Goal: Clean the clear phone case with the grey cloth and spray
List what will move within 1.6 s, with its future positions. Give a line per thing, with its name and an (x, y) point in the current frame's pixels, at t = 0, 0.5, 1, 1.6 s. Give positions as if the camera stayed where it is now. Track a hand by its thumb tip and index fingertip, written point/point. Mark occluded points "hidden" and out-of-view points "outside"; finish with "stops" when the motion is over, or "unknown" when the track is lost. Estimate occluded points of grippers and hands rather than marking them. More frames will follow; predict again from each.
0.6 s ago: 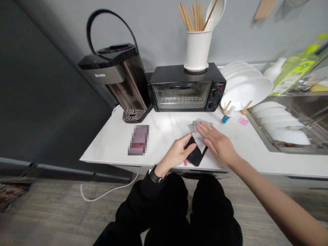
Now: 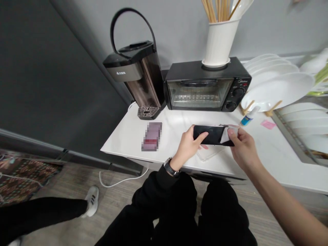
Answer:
black smartphone: (215, 135) (218, 141) (216, 139) (212, 143)
grey cleaning cloth: (229, 134) (220, 138) (240, 123) (239, 132)
left hand: (207, 131)/(201, 132) (213, 133)/(207, 131) (214, 145)/(208, 129) (210, 136)/(214, 133)
right hand: (230, 128)/(226, 127) (216, 139)/(219, 142) (231, 129)/(230, 128) (232, 136)/(228, 136)

